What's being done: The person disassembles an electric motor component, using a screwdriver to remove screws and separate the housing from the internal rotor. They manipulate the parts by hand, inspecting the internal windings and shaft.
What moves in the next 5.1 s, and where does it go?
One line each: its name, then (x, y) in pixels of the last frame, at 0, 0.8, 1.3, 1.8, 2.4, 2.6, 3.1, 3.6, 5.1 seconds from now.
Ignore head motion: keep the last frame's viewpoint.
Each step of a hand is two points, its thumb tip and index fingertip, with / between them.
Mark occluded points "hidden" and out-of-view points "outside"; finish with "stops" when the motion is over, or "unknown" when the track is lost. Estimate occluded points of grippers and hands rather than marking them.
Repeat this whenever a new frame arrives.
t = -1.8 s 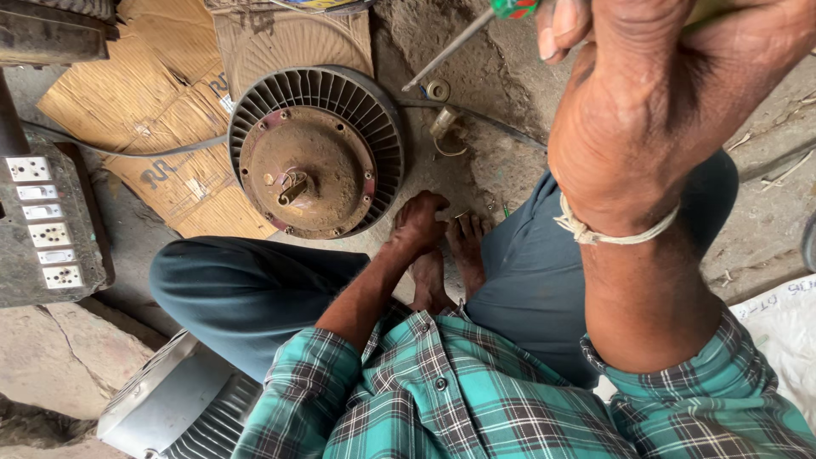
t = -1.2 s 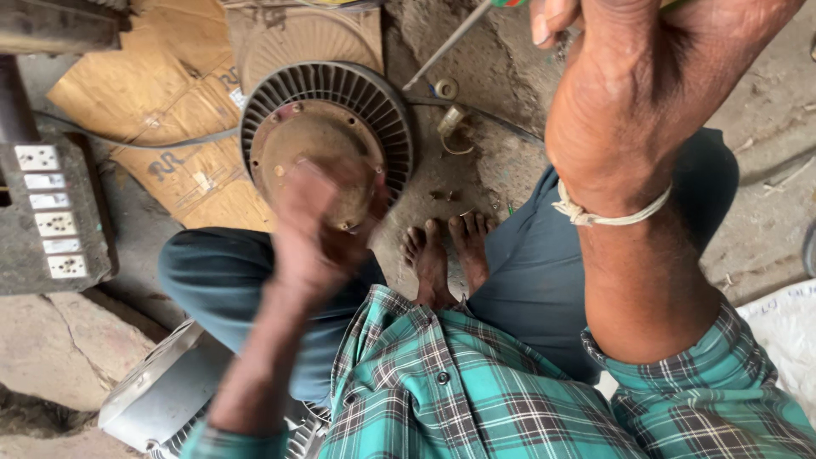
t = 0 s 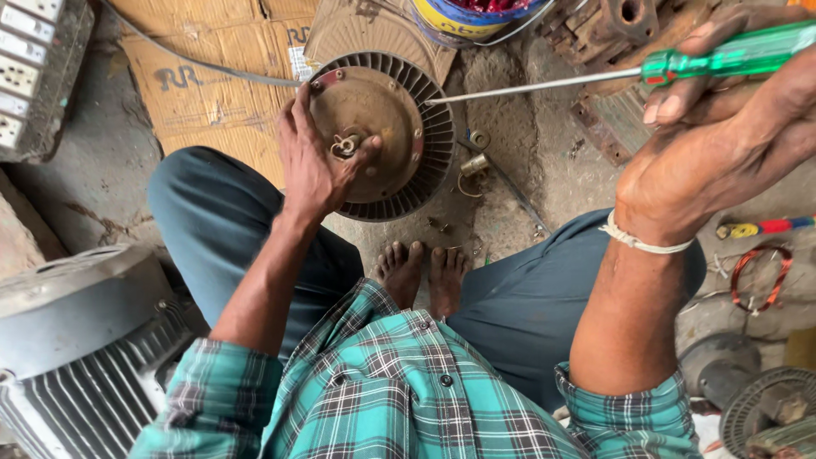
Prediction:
green-handled screwdriver: (641, 70) (604, 81) (605, 80) (585, 94) (511, 134) (510, 134) (484, 138) (501, 135) (466, 172)
rusty round fan motor with shaft: (358, 135) (375, 152) (369, 145) (368, 143) (367, 145) stops
left hand: (381, 146)/(300, 88) (393, 169)/(348, 90) (373, 180)/(379, 78) (387, 149)/(340, 95) stops
right hand: outside/(730, 66) (786, 70)/(719, 46) (793, 64)/(722, 35) (766, 86)/(699, 46) (630, 125)/(625, 60) (627, 125)/(620, 60) (584, 131)/(578, 57) (622, 119)/(582, 79) (543, 179)/(500, 162)

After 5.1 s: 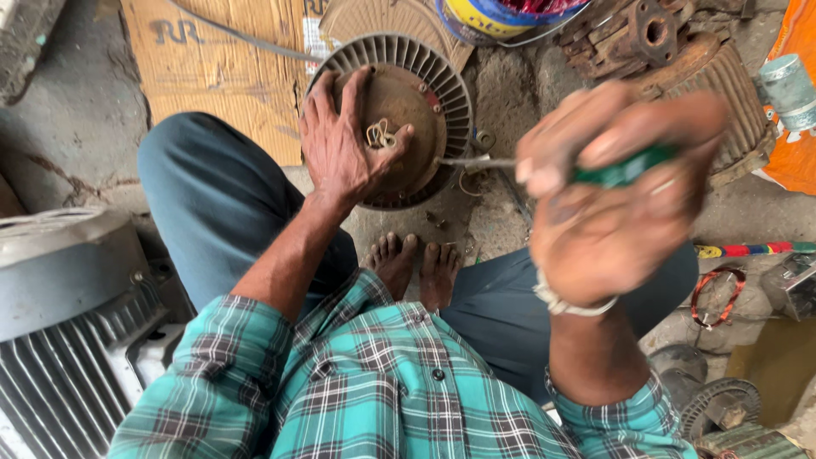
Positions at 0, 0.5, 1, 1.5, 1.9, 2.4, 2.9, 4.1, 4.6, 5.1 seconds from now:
green-handled screwdriver: (567, 170) (561, 191) (552, 155) (524, 133) (481, 207) (456, 222) (455, 230) (486, 212) (496, 212) (515, 206)
rusty round fan motor with shaft: (383, 130) (382, 122) (380, 128) (388, 129) (386, 129) (401, 125) (391, 120) stops
small metal screw: (437, 161) (443, 144) (442, 148) (430, 165) (419, 171) (415, 181) (463, 154) (463, 158) (459, 159) (450, 158)
left hand: (409, 132)/(362, 68) (407, 120)/(359, 61) (405, 124)/(361, 65) (409, 133)/(384, 63) (409, 134)/(381, 65) (402, 164)/(371, 119) (446, 158)/(449, 153) (443, 160)/(450, 146) (435, 166)/(445, 150) (431, 167)/(438, 155)
right hand: (675, 189)/(599, 165) (637, 202)/(562, 216) (678, 193)/(601, 201) (708, 133)/(620, 153) (739, 211)/(591, 226) (639, 224)/(642, 151) (628, 257)/(651, 178) (664, 246)/(647, 180) (668, 241)/(650, 168) (673, 246)/(659, 174)

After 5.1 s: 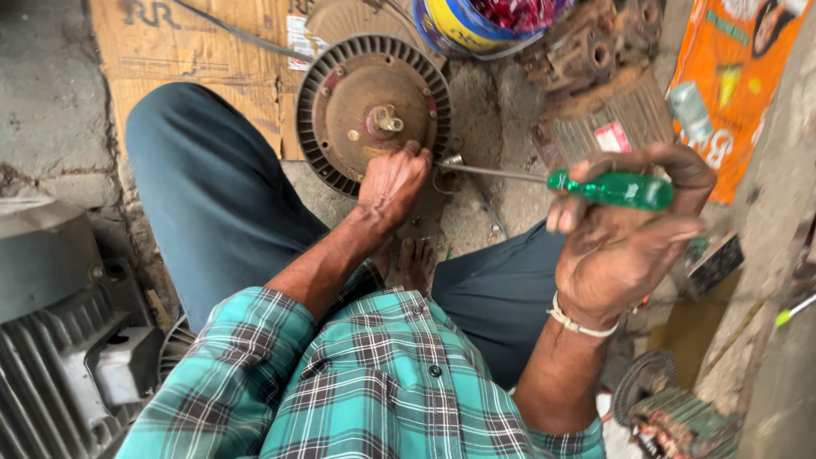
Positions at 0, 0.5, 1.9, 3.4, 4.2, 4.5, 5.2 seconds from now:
green-handled screwdriver: (556, 181) (745, 154) (501, 151) (492, 179) stops
rusty round fan motor with shaft: (375, 116) (375, 116) (375, 116) (347, 107) (393, 176) (379, 180) (405, 176)
small metal screw: (427, 159) (445, 153) (434, 216) (443, 226) hidden hidden hidden
left hand: (411, 167)/(417, 156) (430, 172)/(431, 168) (438, 241)/(434, 227) (293, 76)/(294, 57) (348, 154)/(341, 154) (362, 161)/(332, 141) (385, 168)/(354, 130)
right hand: (670, 217)/(644, 164) (769, 138)/(770, 121) (489, 155)/(505, 145) (368, 77)/(345, 64) (423, 160)/(439, 159) (402, 173)/(424, 172) (420, 174)/(443, 159)

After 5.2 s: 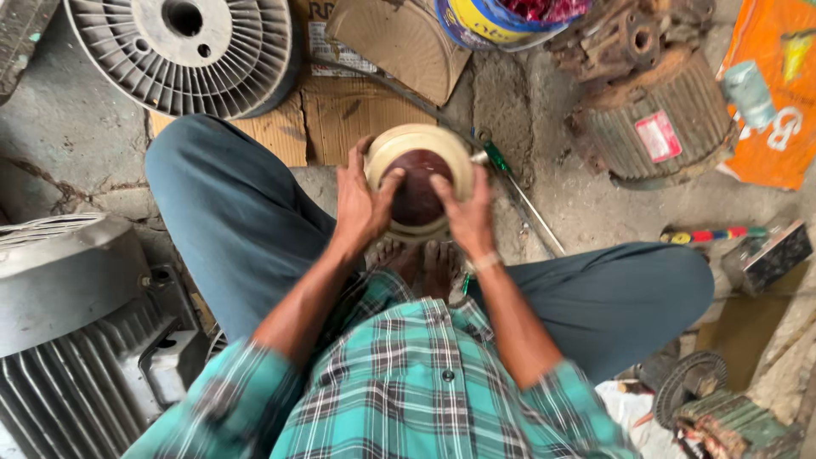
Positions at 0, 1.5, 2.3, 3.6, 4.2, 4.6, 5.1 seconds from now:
rusty round fan motor with shaft: (418, 182) (451, 151) (418, 177) (389, 158) (395, 156) (395, 165) (381, 169)
left hand: (398, 175)/(366, 138) (436, 162)/(390, 103) (419, 166)/(382, 130) (366, 156)/(354, 134) (365, 154)/(360, 130) (373, 157)/(378, 135) (376, 170)/(352, 131)
right hand: (432, 181)/(460, 161) (468, 179)/(503, 141) (440, 181)/(454, 176) (411, 199)/(415, 187) (438, 174)/(440, 171) (436, 173)/(445, 153) (408, 197)/(418, 185)

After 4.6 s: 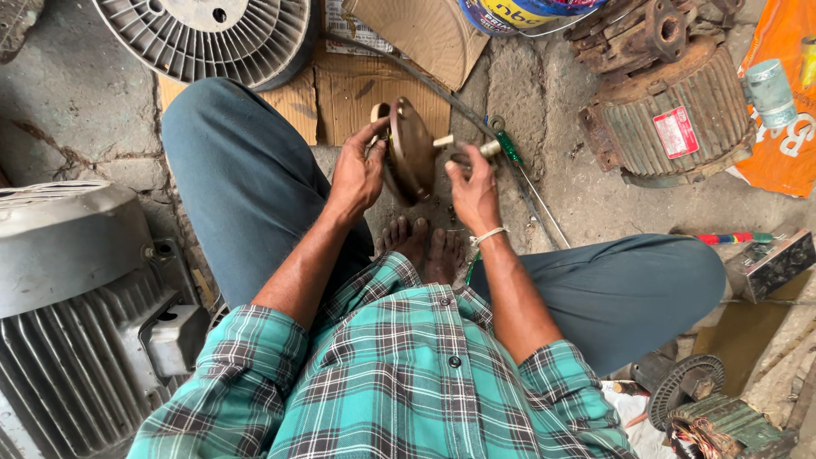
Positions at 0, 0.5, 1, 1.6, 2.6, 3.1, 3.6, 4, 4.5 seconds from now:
rusty round fan motor with shaft: (407, 150) (391, 155) (388, 155) (398, 164) (398, 159) (393, 160) (390, 164) (387, 166) (395, 166)
left hand: (385, 141)/(391, 119) (386, 155)/(365, 113) (383, 148)/(347, 108) (380, 154)/(368, 108) (380, 181)/(373, 161) (385, 187)/(382, 169) (392, 188)/(392, 159) (399, 187)/(395, 160) (407, 173)/(400, 167)
right hand: (448, 162)/(457, 142) (418, 185)/(428, 173) (418, 182)/(425, 164) (420, 178)/(427, 176) (413, 181)/(417, 174) (409, 185)/(413, 177) (405, 176)/(413, 174) (402, 176)/(411, 173) (421, 166)/(420, 162)

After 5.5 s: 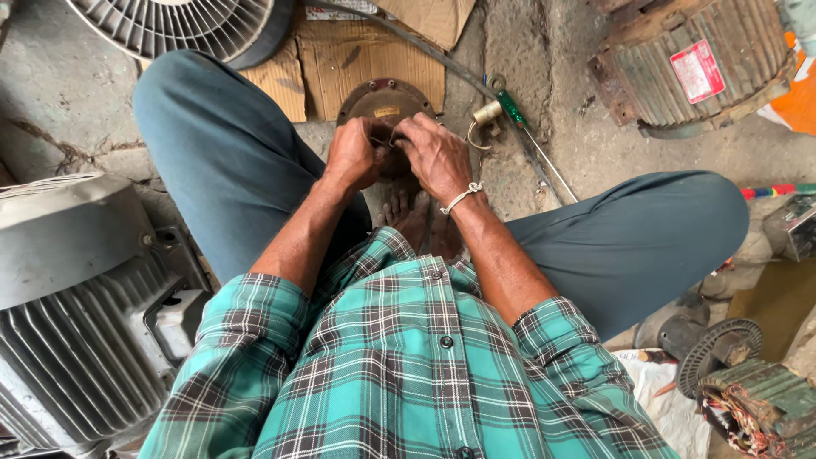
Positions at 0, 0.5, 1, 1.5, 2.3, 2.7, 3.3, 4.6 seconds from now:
left hand: (382, 152)/(391, 134) (396, 143)/(398, 128) (394, 131)/(390, 128) (392, 130)/(387, 128) (397, 153)/(396, 156) (395, 153)/(398, 157) (397, 156)/(405, 163) (394, 151)/(391, 137)
right hand: (400, 144)/(400, 132) (405, 130)/(402, 124) (406, 153)/(412, 130) (409, 145)/(413, 138) (418, 140)/(425, 136) (421, 138)/(426, 133) (407, 156)/(405, 139) (396, 152)/(397, 143)

